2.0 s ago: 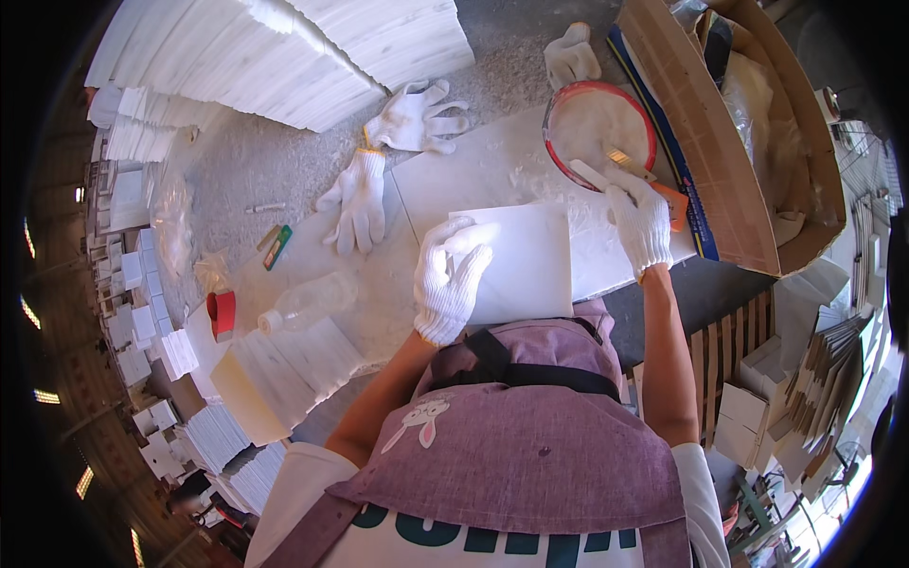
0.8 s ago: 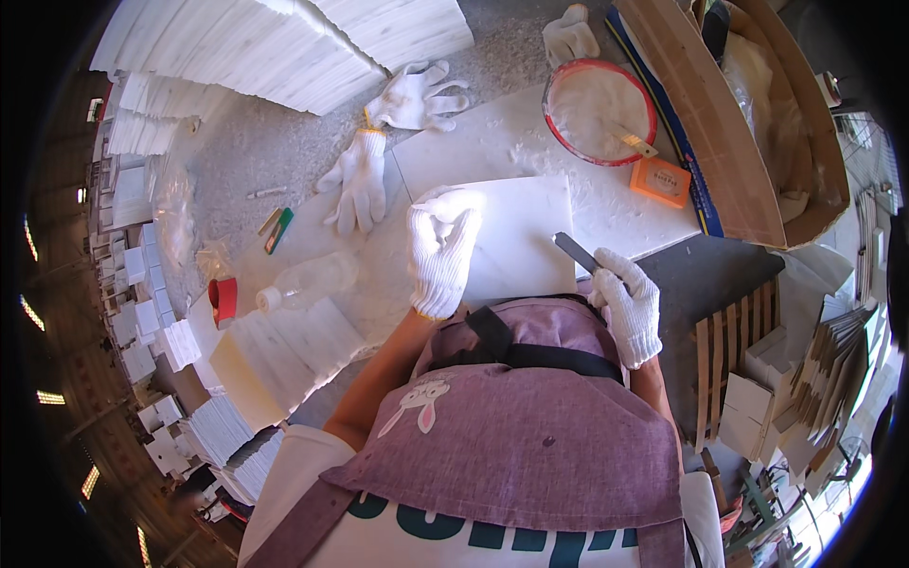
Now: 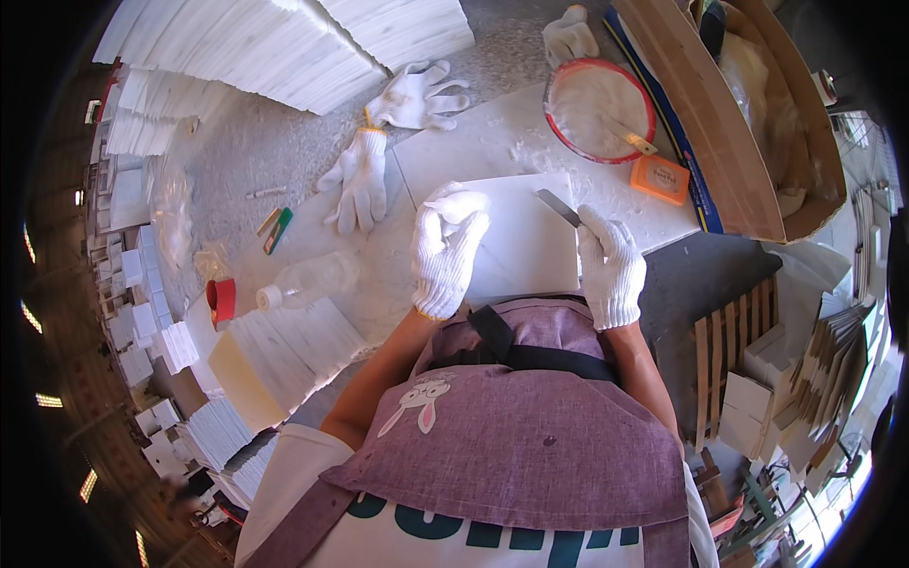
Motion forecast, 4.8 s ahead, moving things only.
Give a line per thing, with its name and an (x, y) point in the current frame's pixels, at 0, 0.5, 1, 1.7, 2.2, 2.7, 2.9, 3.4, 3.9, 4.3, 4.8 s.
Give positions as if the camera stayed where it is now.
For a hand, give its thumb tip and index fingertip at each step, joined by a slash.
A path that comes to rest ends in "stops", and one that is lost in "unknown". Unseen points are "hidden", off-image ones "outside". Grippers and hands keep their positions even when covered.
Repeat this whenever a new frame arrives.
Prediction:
gray steel scraper blade: (560, 209) (595, 239) (568, 223) (547, 204) (547, 195) (543, 197) (547, 209) (545, 208) (544, 206) (596, 205) (591, 201)
small white squeeze bottle: hidden hidden (444, 198) (446, 196) (446, 196) (450, 195) (452, 191) (459, 181) (471, 186) hidden hidden
left hand: (482, 221)/(456, 192) (476, 219)/(456, 196) (477, 207)/(456, 186) (478, 207)/(460, 191) (477, 208)/(458, 189) (480, 211)/(459, 188) (474, 209)/(452, 184) (462, 197)/(444, 163) (463, 199)/(459, 171) (474, 200)/(481, 172) (487, 198)/(494, 174)
right hand: (588, 231)/(588, 211) (596, 263)/(590, 257) (588, 248)/(578, 220) (561, 231)/(557, 204) (565, 224)/(554, 190) (564, 230)/(554, 200) (568, 244)/(558, 212) (566, 241)/(557, 213) (562, 240)/(554, 212) (603, 235)/(605, 211) (594, 226)/(594, 206)

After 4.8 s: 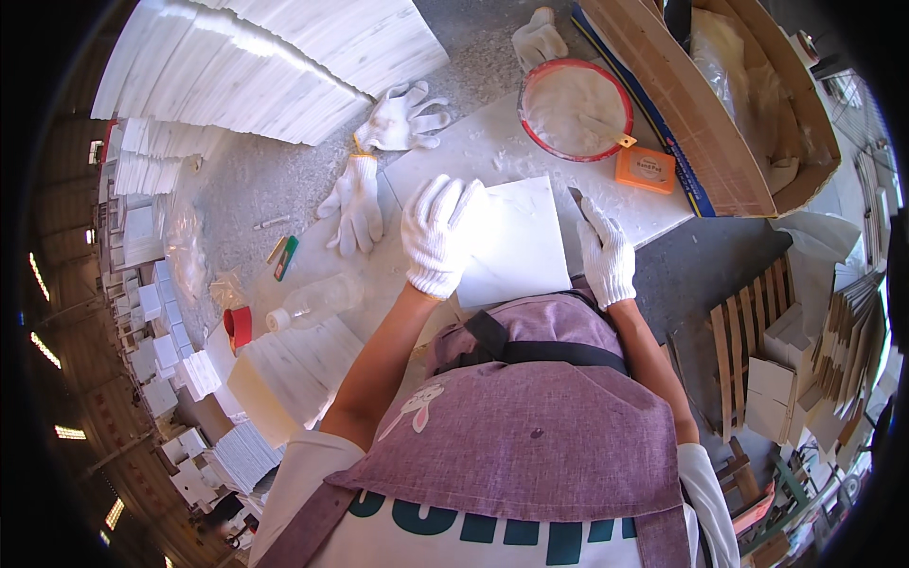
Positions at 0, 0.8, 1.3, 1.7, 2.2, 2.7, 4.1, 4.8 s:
gray steel scraper blade: (579, 200) (579, 199) (580, 198) (581, 199) (584, 199) hidden (624, 207) (635, 203)
small white squeeze bottle: hidden hidden hidden (460, 193) (411, 167) stops
left hand: (474, 209)/(477, 185) (478, 212)/(483, 186) (477, 211)/(484, 185) (452, 199)/(442, 177) (422, 176)/(402, 159) (421, 186)/(391, 161) (514, 175)/(492, 131) (523, 214)/(517, 168)

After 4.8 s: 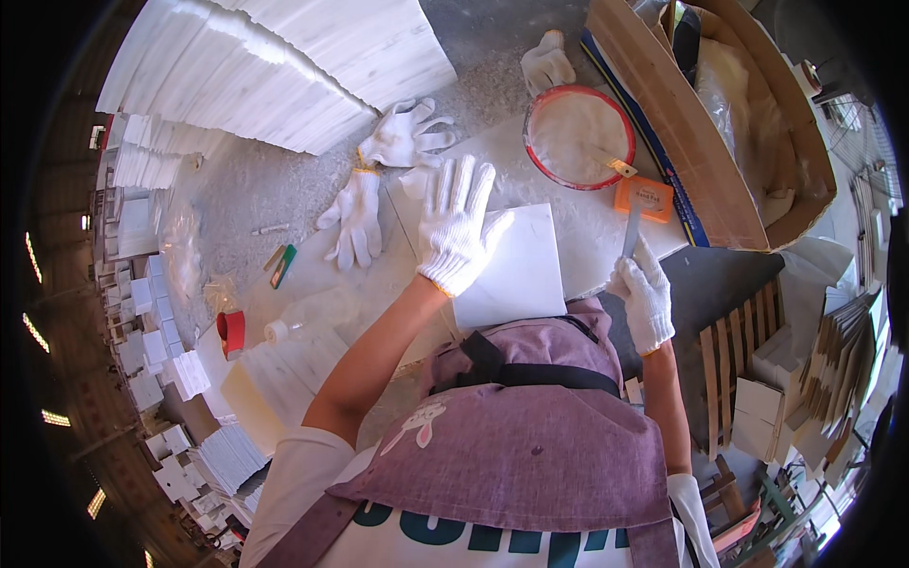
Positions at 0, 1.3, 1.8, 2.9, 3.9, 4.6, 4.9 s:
gray steel scraper blade: (632, 231) (515, 209) (512, 213) (509, 223) (506, 233) (506, 228) (498, 217)
left hand: (523, 239)/(521, 194) (503, 280)/(512, 259) stops
right hand: (626, 262)/(627, 238) (551, 223)/(530, 201) (547, 226)/(525, 205) (543, 235)/(526, 212) (538, 229)/(513, 213) (552, 226)/(524, 216) (547, 212)/(515, 204)

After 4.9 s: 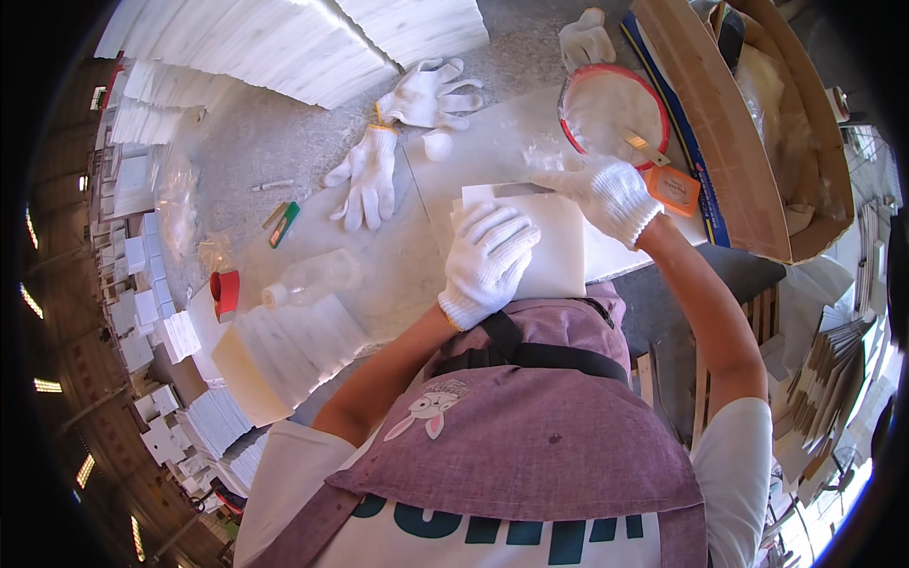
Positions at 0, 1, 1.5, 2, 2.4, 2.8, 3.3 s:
gray steel scraper blade: (521, 189) (556, 164) (490, 169) (513, 189) (521, 197) (519, 202) (512, 220)
brass-tinted metal scraper blade: (648, 149) (648, 149) (645, 153) (630, 145) (632, 140) (584, 178) (540, 211)
left hand: (526, 253)/(537, 234) (549, 218)/(549, 196) (497, 206)/(510, 202) (508, 224)/(516, 222) (517, 223)/(523, 217) (513, 235)/(523, 228) (512, 238)/(517, 236)
right hand: (573, 189)/(541, 177) (562, 213)/(566, 173) (649, 175)/(660, 143) (643, 162)/(647, 156) (654, 162)/(656, 155) (611, 202)/(605, 195) (558, 232)/(555, 204)

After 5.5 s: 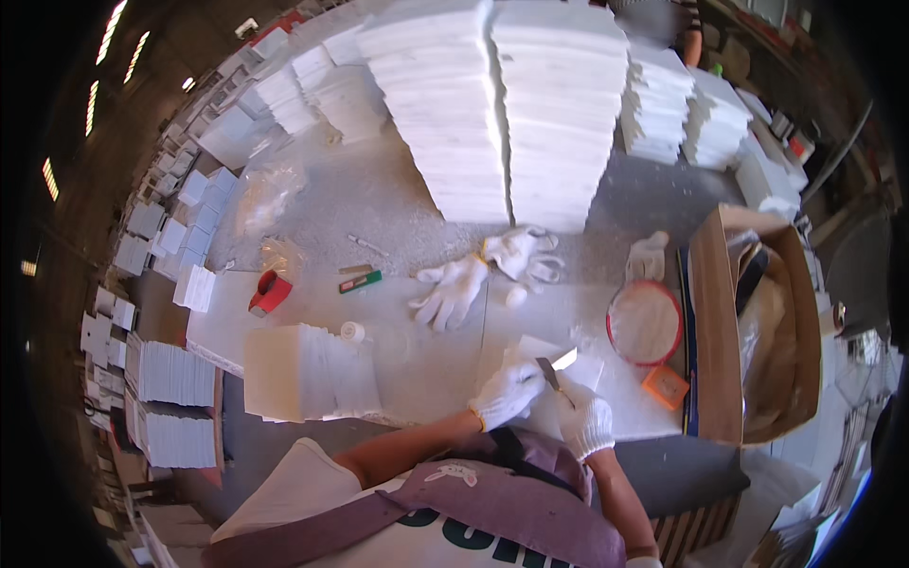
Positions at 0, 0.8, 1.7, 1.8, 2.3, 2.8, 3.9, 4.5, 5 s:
brass-tinted metal scraper blade: (548, 373) (548, 369) (566, 360) (567, 360) (565, 373) (555, 369) (573, 365) stops
right hand: (567, 392)/(566, 374) (569, 386)/(563, 368) (566, 389)/(566, 367) (569, 385)/(568, 365) (563, 390)/(561, 373) (567, 390)/(568, 373) (582, 393)/(581, 371) (574, 398)/(575, 376) (585, 399)/(586, 376)

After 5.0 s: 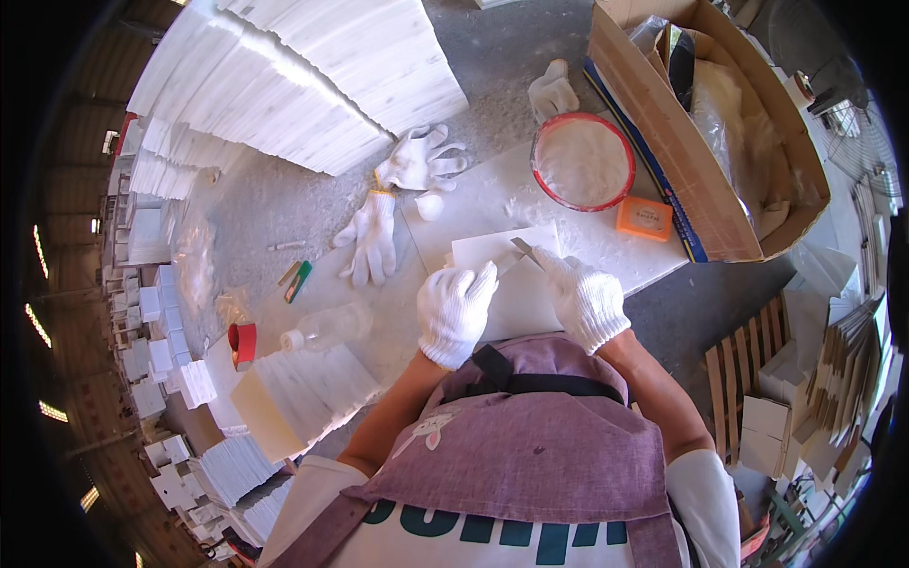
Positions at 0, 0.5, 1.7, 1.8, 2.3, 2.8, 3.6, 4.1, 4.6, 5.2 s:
gray steel scraper blade: (506, 261) hidden (542, 169) stops
brass-tinted metal scraper blade: (527, 251) (561, 225) (567, 245) (563, 257) (645, 255) (639, 273) (651, 316) (642, 315) (643, 329) (653, 379)
left hand: (490, 284)/(491, 268) (497, 257)/(493, 237) (566, 214)/(559, 220) (559, 232)/(557, 232) (535, 300)/(545, 256) (483, 274)/(477, 243) unknown
right hand: (558, 278)/(547, 251) (575, 251)/(578, 218) (573, 273)/(583, 230) (566, 282)/(570, 241) (639, 280)/(628, 271) (631, 294)/(623, 287) (636, 331)/(630, 330) (631, 334)/(624, 329) (635, 345)/(628, 351) (647, 393)/(647, 394)

